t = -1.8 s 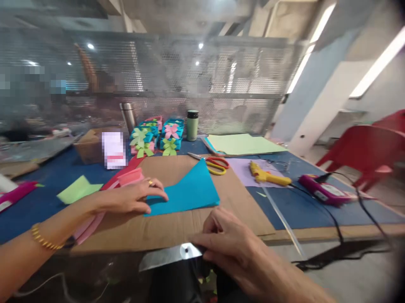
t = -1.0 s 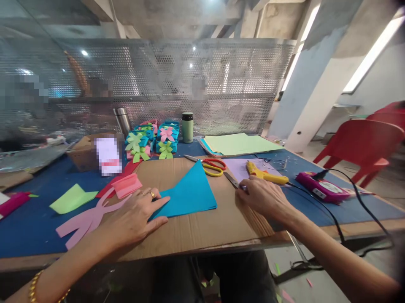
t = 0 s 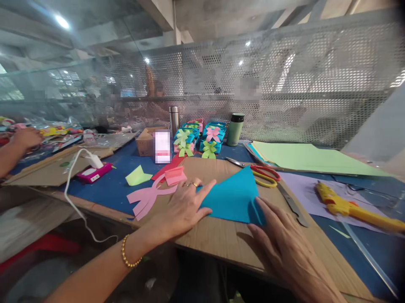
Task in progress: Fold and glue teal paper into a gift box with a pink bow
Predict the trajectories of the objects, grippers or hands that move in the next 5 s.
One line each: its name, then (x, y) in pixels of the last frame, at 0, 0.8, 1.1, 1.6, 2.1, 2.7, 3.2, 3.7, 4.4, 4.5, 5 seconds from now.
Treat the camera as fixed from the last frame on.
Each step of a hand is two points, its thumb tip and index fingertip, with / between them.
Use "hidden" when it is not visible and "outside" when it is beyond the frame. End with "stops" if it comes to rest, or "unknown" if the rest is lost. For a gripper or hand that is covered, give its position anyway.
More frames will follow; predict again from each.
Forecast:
teal square paper sheet: (234, 199) (233, 197) (233, 197) (236, 199) (242, 199) (227, 207) (236, 215) (232, 225) (237, 203) stops
teal paper strip: hidden (116, 161) (118, 181) (117, 185) stops
left hand: (209, 208)/(214, 181) (100, 162)/(101, 160) (111, 175)/(111, 173) (180, 197)/(186, 180) (216, 203)/(224, 183) (197, 194)/(197, 169) (239, 238)/(248, 214) (190, 271)/(209, 224) (209, 199)/(200, 214) (209, 198)/(201, 212) (206, 208)/(203, 214)
right hand: (251, 223)/(254, 199) (245, 226)/(249, 213) (247, 226)/(249, 215) (244, 229)/(248, 203) (255, 226)/(266, 195) (243, 251)/(244, 220) (246, 270)/(247, 229) (284, 270)/(250, 245) (279, 226)/(269, 219) (278, 222)/(268, 215) (277, 228)/(269, 227)

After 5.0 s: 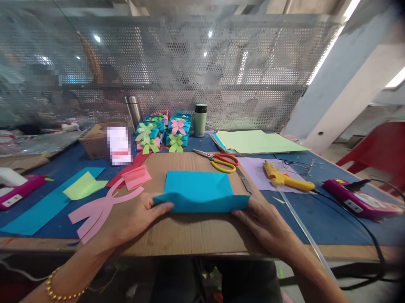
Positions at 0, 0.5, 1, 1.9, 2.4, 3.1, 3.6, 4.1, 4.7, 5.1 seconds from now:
left hand: (171, 205)/(170, 211) (173, 187)/(169, 190) (172, 188)/(174, 169) (172, 190)/(175, 183) (173, 188)/(174, 182) (175, 190)/(174, 182) (175, 191)/(172, 179) (179, 192)/(171, 179) (183, 196)/(179, 180) (182, 201)/(201, 195)
right hand: (234, 209)/(229, 209) (232, 190)/(242, 205) (229, 189)/(232, 194) (234, 193)/(227, 196) (236, 195)/(230, 200) (234, 193)/(230, 198) (234, 193)/(229, 196) (235, 193)/(230, 197) (237, 194)/(230, 198) (235, 193)/(229, 192)

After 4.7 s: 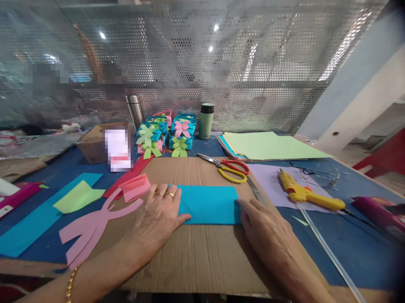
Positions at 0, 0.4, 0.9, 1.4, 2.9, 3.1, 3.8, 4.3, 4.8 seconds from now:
left hand: (186, 211)/(181, 192) (185, 218)/(207, 211) (185, 216)/(205, 209) (184, 215)/(206, 210) (197, 220)/(186, 225) (173, 219)/(161, 224) (201, 244)/(194, 235) (197, 239)/(202, 225) (199, 239)/(202, 222)
right hand: (249, 212)/(240, 215) (247, 213)/(239, 210) (208, 246)/(212, 244) (235, 234)/(232, 234) unknown

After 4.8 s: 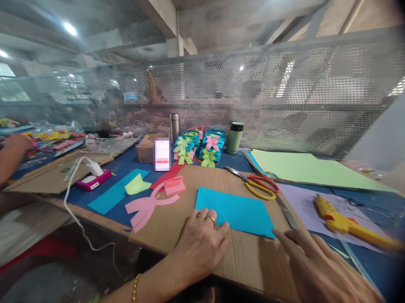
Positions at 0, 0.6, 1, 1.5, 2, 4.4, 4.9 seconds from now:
left hand: (227, 238)/(229, 226) (209, 233)/(209, 221) (212, 237)/(207, 219) (244, 258)/(231, 231) (244, 259)/(241, 232) (207, 226)/(201, 227) (225, 239)/(230, 217)
right hand: (292, 260)/(266, 239) (238, 244)/(232, 233) (235, 243)/(232, 235) (244, 248)/(239, 249) (275, 251)/(273, 257) (247, 241)/(241, 233) (245, 243)/(242, 244)

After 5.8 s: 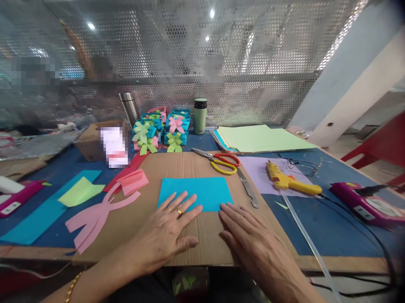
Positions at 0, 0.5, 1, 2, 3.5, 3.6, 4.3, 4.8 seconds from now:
teal square paper sheet: (196, 194) (193, 208) (192, 206) (199, 204) (198, 202) stops
left hand: (198, 245)/(203, 208) (200, 238)/(202, 216) (196, 237)/(201, 213) (168, 191)/(170, 195) (166, 211)/(168, 198) (167, 211)/(168, 197) (167, 208)/(166, 193) (167, 209)/(164, 191)
right hand: (225, 229)/(218, 213) (234, 206)/(228, 201) (220, 202)/(218, 201) (242, 211)/(225, 199) (223, 216)/(225, 208) (224, 215)/(226, 207) (229, 211)/(232, 204) (234, 212)/(233, 204)

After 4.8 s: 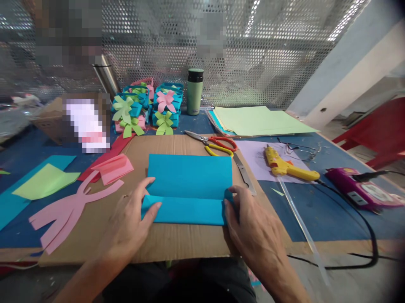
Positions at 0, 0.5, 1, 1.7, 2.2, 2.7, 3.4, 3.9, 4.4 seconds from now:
left hand: (155, 198)/(153, 179) (150, 198)/(141, 176) (150, 198)/(156, 188) (162, 207)/(196, 200) (165, 207)/(194, 200) (164, 208)/(193, 200) (164, 208)/(194, 200) (181, 215)/(192, 207) (203, 219)/(192, 221)
right hand: (231, 200)/(230, 191) (226, 198)/(228, 189) (226, 198)/(229, 190) (231, 201)/(228, 202) (226, 230)/(206, 217) (213, 246)/(204, 242) (212, 218)/(210, 221) (209, 213)/(208, 216) (214, 216)/(204, 210)

